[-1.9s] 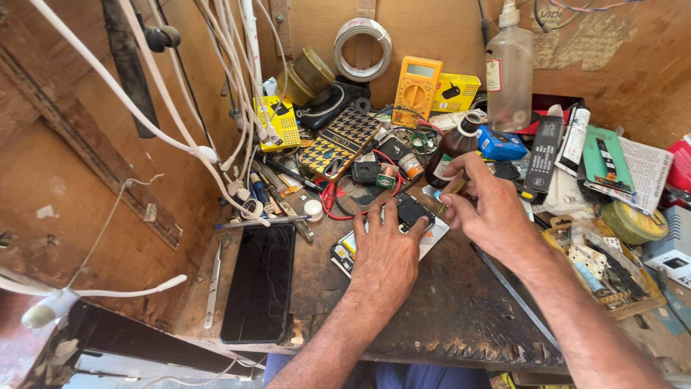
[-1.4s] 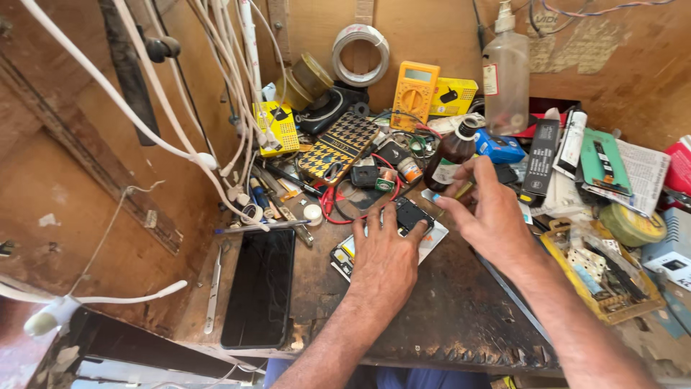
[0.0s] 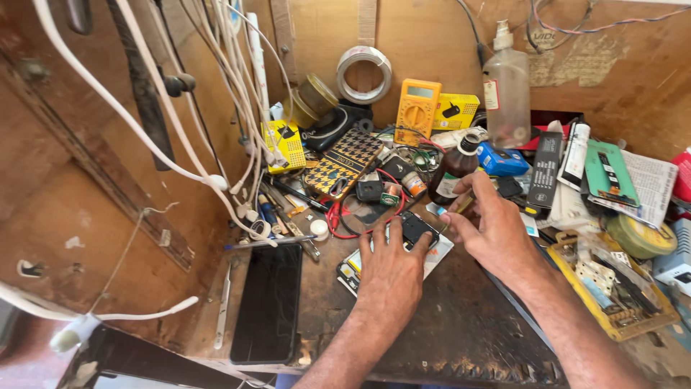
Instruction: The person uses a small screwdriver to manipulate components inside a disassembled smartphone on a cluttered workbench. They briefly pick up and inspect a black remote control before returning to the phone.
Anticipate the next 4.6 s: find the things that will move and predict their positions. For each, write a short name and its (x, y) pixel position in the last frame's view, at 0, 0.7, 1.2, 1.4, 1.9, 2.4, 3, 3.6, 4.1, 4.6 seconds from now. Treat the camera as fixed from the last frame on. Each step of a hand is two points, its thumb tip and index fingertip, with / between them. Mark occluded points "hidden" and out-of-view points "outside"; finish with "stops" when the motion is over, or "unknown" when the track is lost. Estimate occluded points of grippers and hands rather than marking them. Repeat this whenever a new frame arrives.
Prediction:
small brass-coloured screwdriver: (458, 205) (462, 202) (458, 203) (458, 205) (467, 207) (513, 224) (537, 210) (558, 249) (561, 253) (525, 224)
disassembled smartphone: (389, 253) (394, 249) (395, 248) (395, 249) (396, 253) (404, 252) (407, 248) stops
left hand: (413, 261)/(426, 232) (398, 277)/(363, 219) (400, 276)/(362, 217) (400, 278)/(362, 219) (405, 282)/(368, 222) (419, 278)/(385, 226) (415, 276)/(380, 224) (413, 280)/(383, 225) (416, 277)/(383, 225) (415, 274)/(383, 227)
right hand: (444, 215)/(458, 194) (447, 211)/(453, 186) (443, 212)/(452, 191) (438, 213)/(455, 196) (451, 213)/(468, 186) (500, 219)/(536, 190) (530, 204)/(556, 184) (535, 262)/(544, 254) (538, 268)/(550, 263) (500, 230)/(508, 231)

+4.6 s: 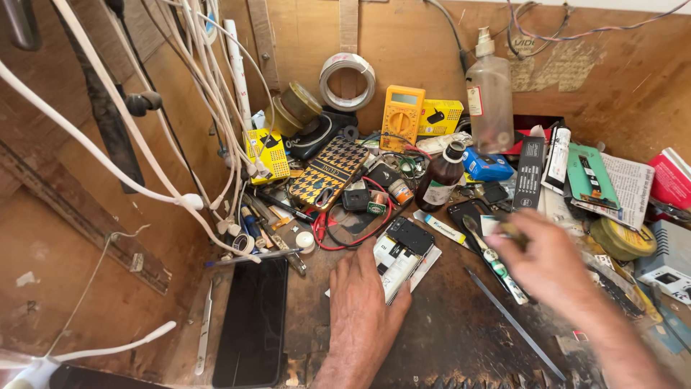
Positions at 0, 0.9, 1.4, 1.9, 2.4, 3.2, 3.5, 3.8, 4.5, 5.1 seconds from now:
small brass-coloured screwdriver: (512, 232) (429, 229) (426, 223) (440, 215) (431, 221) (459, 196) (451, 192) (440, 202) (436, 206) (436, 207)
right hand: (488, 240)/(495, 239) (414, 235)/(417, 231) (410, 229)/(417, 220) (424, 214)/(431, 212) (415, 224)/(424, 212) (443, 196)/(434, 193) (440, 195)/(440, 179) (436, 203)/(448, 170) (432, 207)/(438, 181) (430, 207)/(437, 182)

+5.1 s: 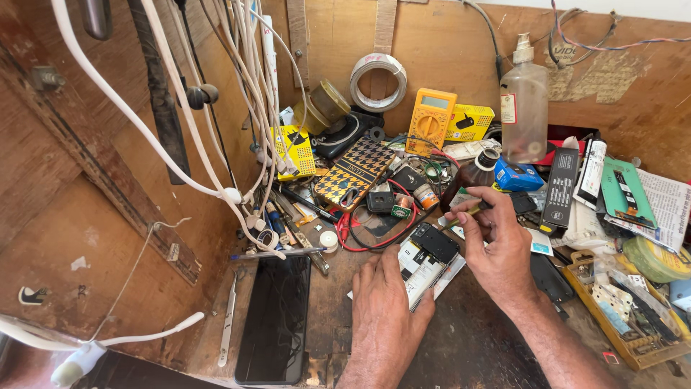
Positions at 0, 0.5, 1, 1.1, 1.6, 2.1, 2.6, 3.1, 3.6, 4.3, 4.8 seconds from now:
small brass-coloured screwdriver: (466, 215) (458, 211) (457, 206) (459, 204) (452, 207) (456, 202) (455, 204) (454, 202) (467, 204) (569, 271) (580, 261)
right hand: (460, 215)/(469, 190) (444, 208)/(460, 195) (446, 208)/(461, 191) (443, 210)/(462, 193) (443, 207)/(456, 190) (442, 211)/(449, 194) (440, 209)/(460, 192) (436, 208)/(450, 195) (457, 207)/(467, 183) (573, 293)/(569, 288) (561, 280)/(575, 272)

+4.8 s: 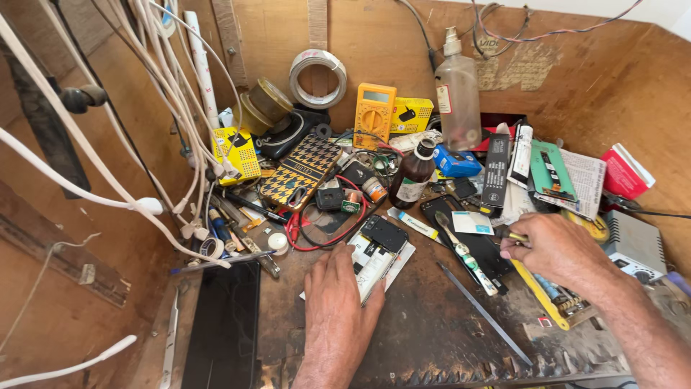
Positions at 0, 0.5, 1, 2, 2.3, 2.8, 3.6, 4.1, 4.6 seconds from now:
small brass-coloured screwdriver: (517, 237) (504, 245) (437, 226) (392, 229) (395, 229) (404, 218) (396, 211) (394, 213) (386, 207)
right hand: (502, 256)/(513, 248) (497, 263)/(508, 255) (416, 237)/(424, 236) (377, 238)/(383, 231) (379, 236)/(381, 229) (386, 218)/(386, 212) (394, 212)/(402, 184) (389, 216)/(396, 190) (374, 211)/(386, 198)

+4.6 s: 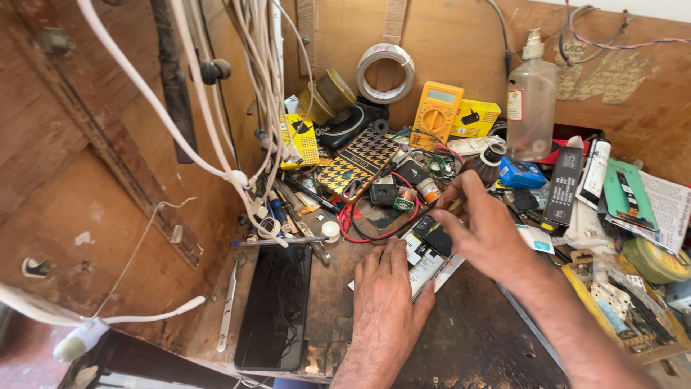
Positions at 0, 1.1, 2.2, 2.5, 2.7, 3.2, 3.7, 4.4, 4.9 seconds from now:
right hand: (436, 212)/(449, 200) (429, 220)/(455, 199) (432, 217)/(450, 206) (439, 218)/(450, 206) (440, 219)/(448, 206) (446, 222)/(445, 215) (437, 219)/(442, 212) (433, 207)/(444, 194) (432, 214)/(449, 199)

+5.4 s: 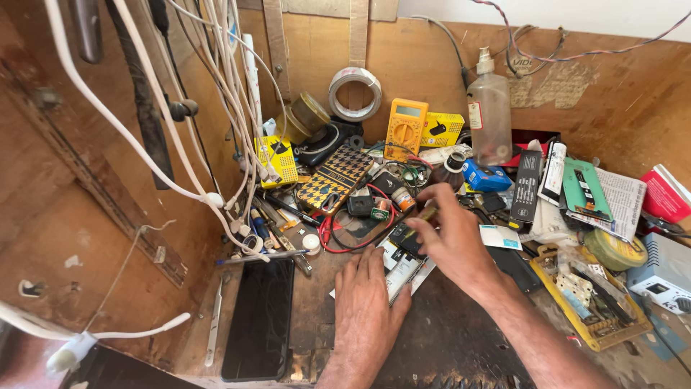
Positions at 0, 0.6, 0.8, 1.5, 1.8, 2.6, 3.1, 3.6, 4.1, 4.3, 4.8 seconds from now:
small brass-coloured screwdriver: (425, 216) (488, 238) (482, 242) (444, 282) (452, 279) (454, 253) (453, 248) (453, 246) (454, 247) (457, 246) (460, 248)
disassembled smartphone: (398, 263) (394, 250) (391, 237) (399, 252) (402, 266) (399, 258) stops
left hand: (405, 290)/(378, 248) (400, 273)/(362, 224) (393, 252)/(367, 232) (369, 249)/(394, 239) (411, 256)/(406, 241) (417, 268)/(392, 224) (417, 267)/(389, 224) (418, 267)/(389, 224) (419, 262)/(390, 223) (424, 263)/(395, 225) (426, 264)/(392, 225)
right hand: (414, 222)/(423, 202) (488, 227)/(502, 213) (481, 232)/(480, 225) (425, 259)/(420, 265) (429, 259)/(423, 262) (418, 234)/(415, 245) (417, 236)/(415, 246) (415, 234)/(415, 244) (417, 233)/(418, 241) (423, 231)/(423, 242) (426, 234)/(428, 242)

